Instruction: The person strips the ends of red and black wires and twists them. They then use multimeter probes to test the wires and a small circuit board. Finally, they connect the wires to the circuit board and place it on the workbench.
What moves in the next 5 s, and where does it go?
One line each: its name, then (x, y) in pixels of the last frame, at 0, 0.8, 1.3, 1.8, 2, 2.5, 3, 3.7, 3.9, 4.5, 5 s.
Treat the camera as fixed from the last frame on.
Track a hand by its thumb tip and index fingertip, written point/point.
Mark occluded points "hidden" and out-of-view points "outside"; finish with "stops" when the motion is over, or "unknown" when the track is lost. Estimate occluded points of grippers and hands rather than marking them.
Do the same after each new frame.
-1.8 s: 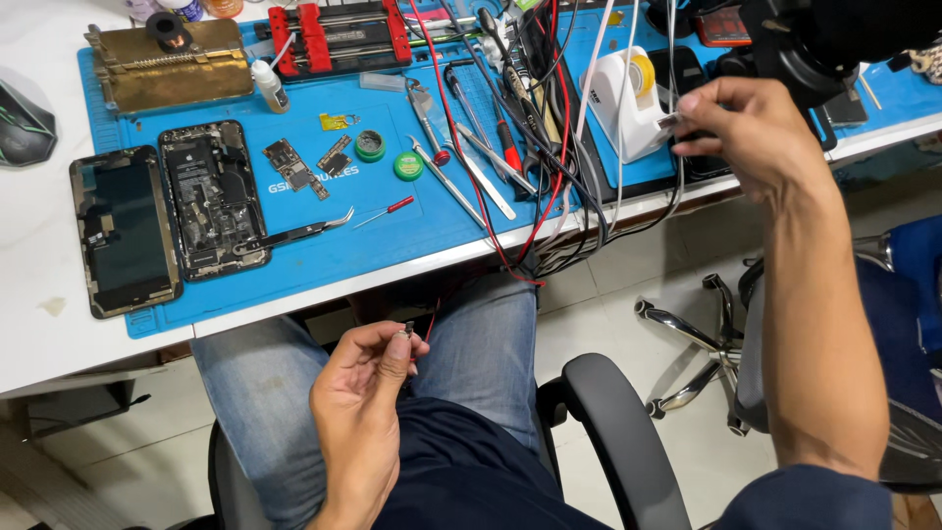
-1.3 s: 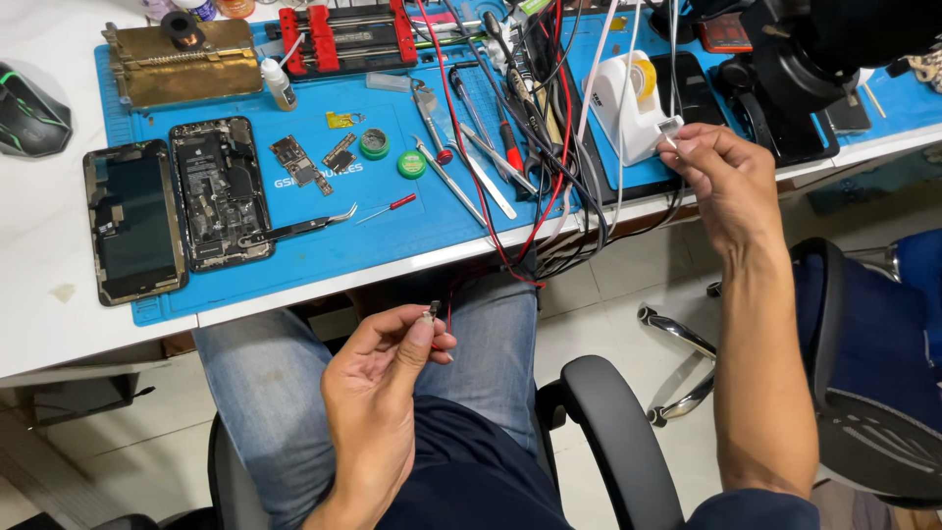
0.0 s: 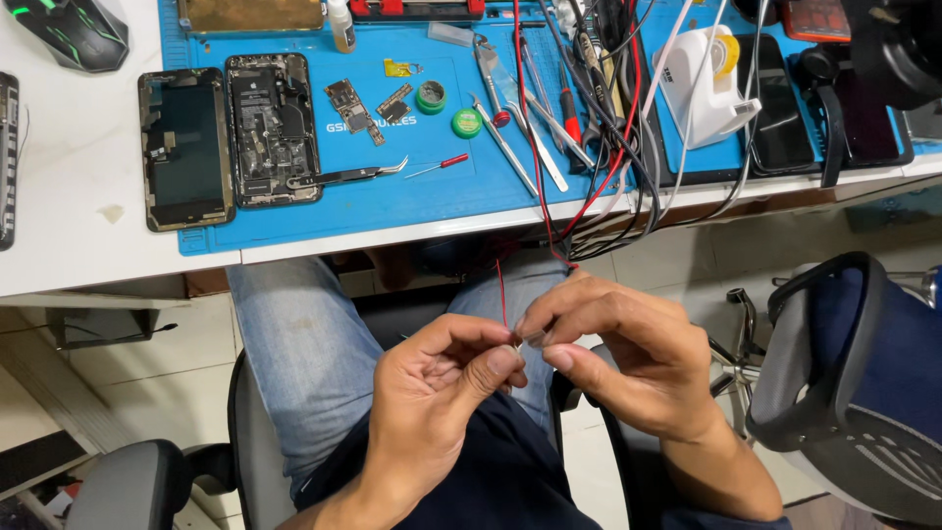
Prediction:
thin red and black wire with small connector: (517, 343) (521, 358) (522, 361) (522, 361) (521, 357) (515, 349) (515, 341) (518, 332) (511, 319) (501, 315) (498, 315)
piece of clear tape: (531, 342) (530, 357) (528, 360) (527, 359) (526, 358) (518, 351) (517, 344) (521, 333) (514, 321) (505, 306) (496, 293)
left hand: (512, 358)/(511, 340) (507, 368)/(516, 354) (510, 371)/(518, 354) (510, 371)/(519, 351) (510, 368)/(520, 349) (507, 363)/(518, 344) (507, 356)/(511, 337) (510, 343)/(515, 331) (503, 335)/(501, 318) (485, 325)/(492, 312) (481, 313)/(482, 278)
right hand: (552, 353)/(551, 351) (538, 362)/(555, 364) (534, 355)/(553, 358) (536, 356)/(556, 356) (535, 353)/(553, 353) (527, 347)/(550, 349) (526, 340)/(555, 339) (536, 333)/(556, 322) (526, 320)/(538, 290) (507, 321)/(524, 305) (505, 328)/(514, 312)

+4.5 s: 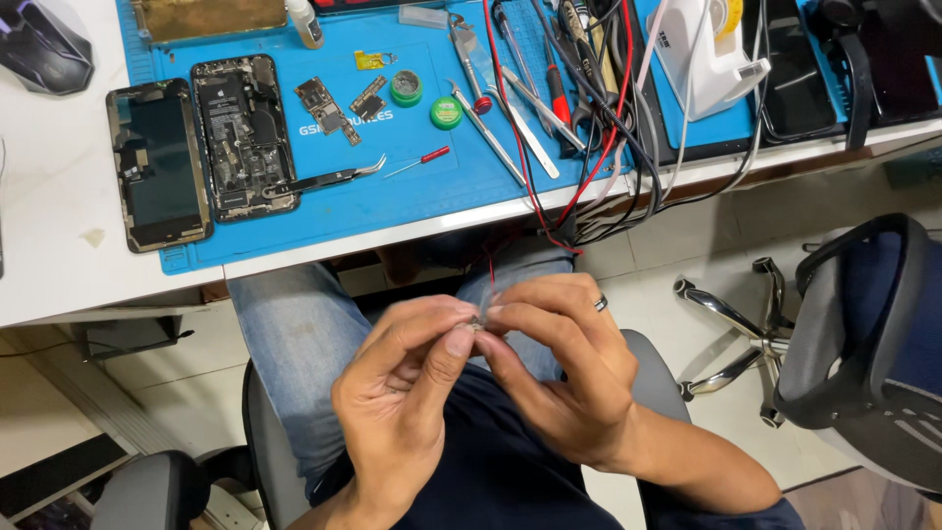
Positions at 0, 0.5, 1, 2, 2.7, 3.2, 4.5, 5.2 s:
thin red and black wire with small connector: (477, 324) (472, 325) (460, 350) (447, 357) (459, 355) (457, 356) (466, 342) (454, 333)
piece of clear tape: (480, 315) (469, 301) (454, 317) (444, 353) (457, 356) (444, 383) (464, 347) (452, 354)
left hand: (462, 334)/(468, 321) (453, 325)/(452, 287) (417, 357)/(444, 338) (438, 354)/(433, 363) (445, 353)/(448, 347) (444, 346)/(439, 353) (454, 348)/(459, 346) (447, 324)/(448, 342)
right hand: (481, 332)/(498, 314) (481, 338)/(489, 321) (471, 354)/(479, 338) (457, 358)/(454, 338) (456, 372)/(462, 364) (465, 367)/(459, 353) (472, 354)/(470, 351) (459, 351)/(464, 337)

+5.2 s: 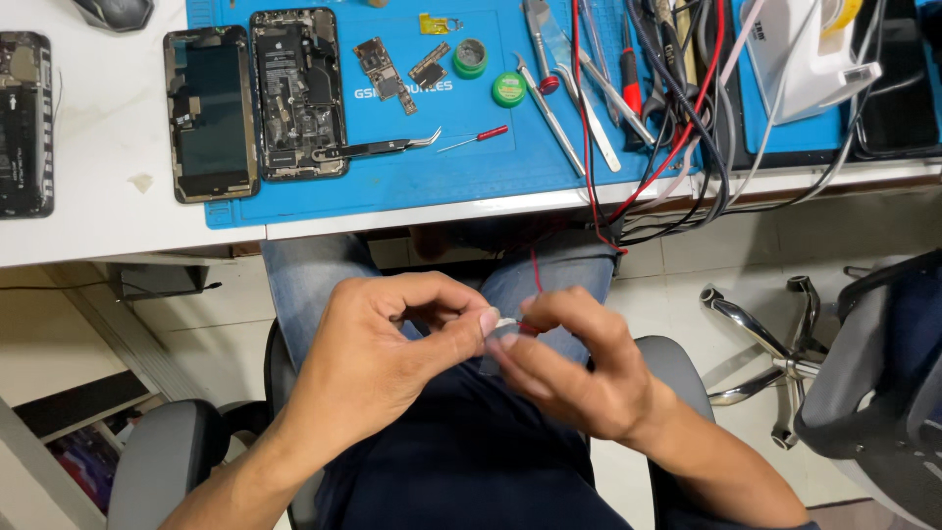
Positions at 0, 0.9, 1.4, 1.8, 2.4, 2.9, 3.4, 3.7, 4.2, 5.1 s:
thin red and black wire with small connector: (500, 325) (513, 331) (498, 315) (496, 313) (527, 318) (530, 318) (533, 328) (530, 332) (541, 328) (542, 346)
piece of clear tape: (496, 347) (513, 331) (500, 345) (496, 337) (530, 321) (532, 321) (535, 329) (532, 334) (543, 331) (542, 347)
left hand: (496, 316)/(494, 334) (502, 326)/(502, 336) (484, 307)/(487, 332) (495, 299)/(489, 332) (515, 305)/(516, 313) (519, 309)/(539, 289) (530, 332)/(530, 317) (523, 337)/(525, 325) (537, 338)/(553, 310) (526, 348)/(539, 340)
right hand: (500, 344)/(512, 331) (530, 339)/(536, 328) (518, 347)/(509, 342) (514, 342)/(506, 338) (537, 325)/(558, 323) (544, 327)/(570, 320) (542, 331)/(565, 322) (540, 341)/(563, 340) (558, 342)/(580, 343) (552, 371)/(564, 370)

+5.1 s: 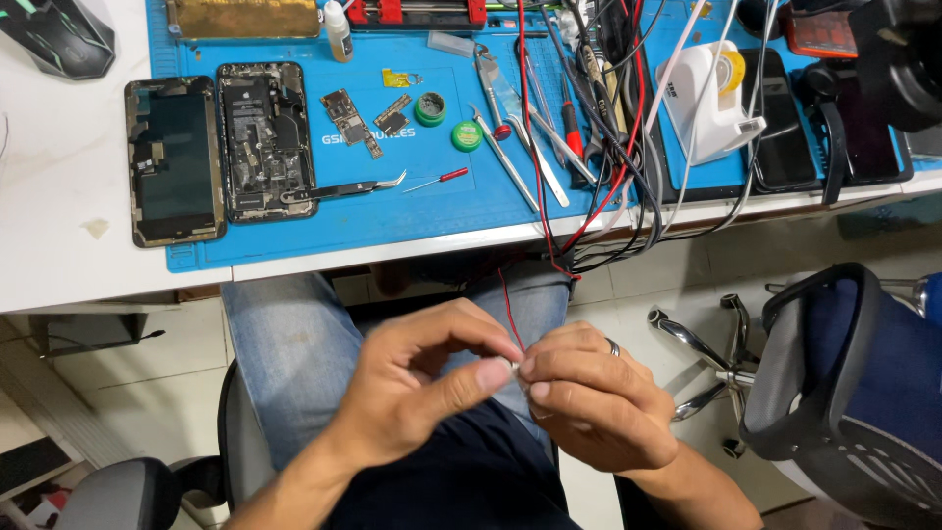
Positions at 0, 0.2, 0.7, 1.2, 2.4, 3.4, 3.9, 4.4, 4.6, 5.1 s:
thin red and black wire with small connector: (515, 367) (507, 373) (505, 392) (497, 388) (507, 356) (504, 360) (496, 342) (489, 344) (484, 352) (483, 333)
piece of clear tape: (515, 368) (512, 377) (506, 395) (498, 390) hidden (503, 360) hidden hidden hidden (483, 335)
left hand: (501, 369)/(512, 361) (505, 364)/(501, 376) (503, 390)/(467, 410) (490, 386)/(461, 407) (497, 364)/(503, 366) (489, 358)/(484, 365) (479, 358)/(467, 361) (467, 353)/(470, 351) (476, 356)/(467, 362) (469, 326)/(474, 347)
right hand: (525, 390)/(536, 387) (524, 398)/(526, 392) (524, 399)/(529, 392) (512, 394)/(520, 384) (513, 354)/(523, 343) (538, 365)/(536, 351) (503, 341)/(501, 332) (506, 339)/(499, 347) (496, 334)/(505, 334) (488, 346)/(482, 348)

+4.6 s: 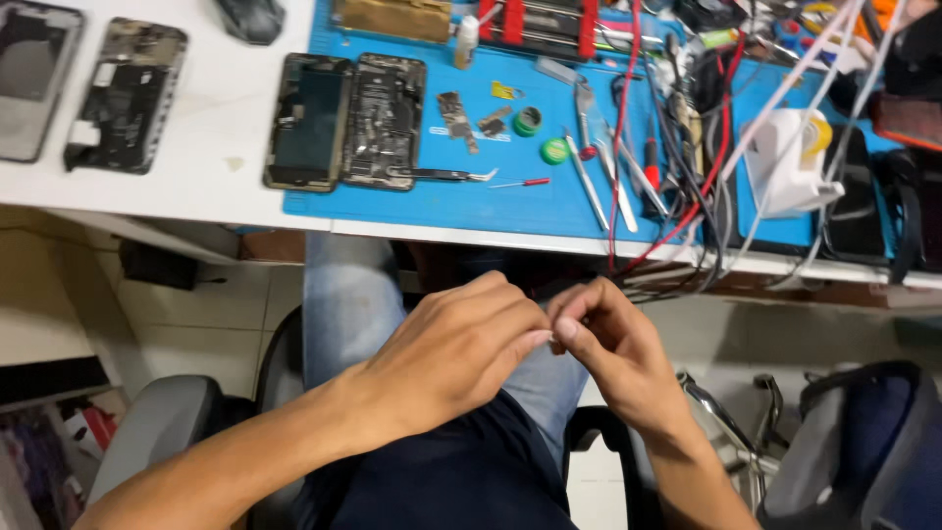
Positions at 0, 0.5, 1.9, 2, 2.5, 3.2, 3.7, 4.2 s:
thin red and black wire with small connector: (551, 337) (551, 321) (538, 339) (534, 334) (542, 334) (548, 327) (554, 329) (569, 328)
piece of clear tape: hidden (551, 323) (538, 339) (535, 334) (542, 334) (550, 327) (554, 329) (569, 328)
left hand: (547, 335)/(538, 340) (542, 311)/(540, 332) (530, 331)/(526, 348) (526, 325)/(523, 345) (535, 322)/(532, 346) (543, 316)/(547, 338) (547, 319)/(543, 337) (573, 325)/(563, 333)
right hand: (561, 325)/(568, 329) (551, 335)/(549, 333) (587, 348)/(585, 323) (558, 355)/(569, 333) (564, 312)/(562, 303) (582, 334)/(560, 342) (557, 339)/(571, 336) (575, 333)/(579, 332)

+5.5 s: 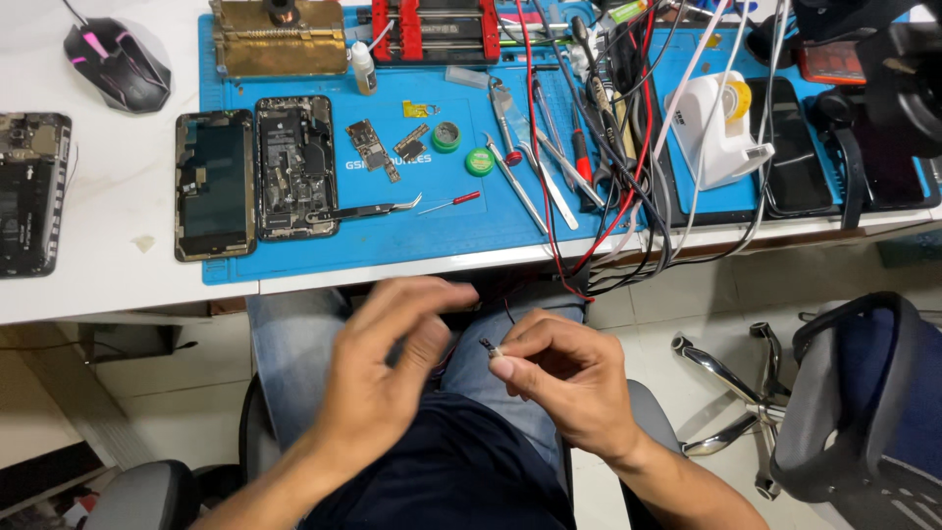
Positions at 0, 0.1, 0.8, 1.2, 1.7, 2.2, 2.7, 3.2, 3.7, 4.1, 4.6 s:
thin red and black wire with small connector: (492, 350) (495, 344) (492, 340) (492, 350) (488, 348) (489, 352) (451, 348) (411, 334) (464, 243) (468, 227) hidden
red and black multimeter probes: hidden hidden hidden hidden hidden hidden hidden hidden (691, 360) (698, 372) (513, 195)
left hand: (442, 325)/(472, 297) (496, 357)/(505, 332) (499, 349)/(507, 352) (511, 364)/(516, 354) (495, 358)/(513, 373) (498, 362)/(511, 380) (467, 347)/(487, 362) (418, 341)/(418, 346) (464, 243)/(455, 239) (450, 222)/(458, 237) (465, 235)/(476, 213)
right hand: (496, 365)/(501, 368) (500, 360)/(503, 362) (500, 374)/(491, 363) (505, 377)/(501, 378) (488, 391)/(488, 384) (487, 409)/(485, 401) (519, 363)/(512, 333) (561, 304)/(576, 273) (662, 351)/(663, 355) (702, 344)/(650, 344) (482, 184)/(471, 175)

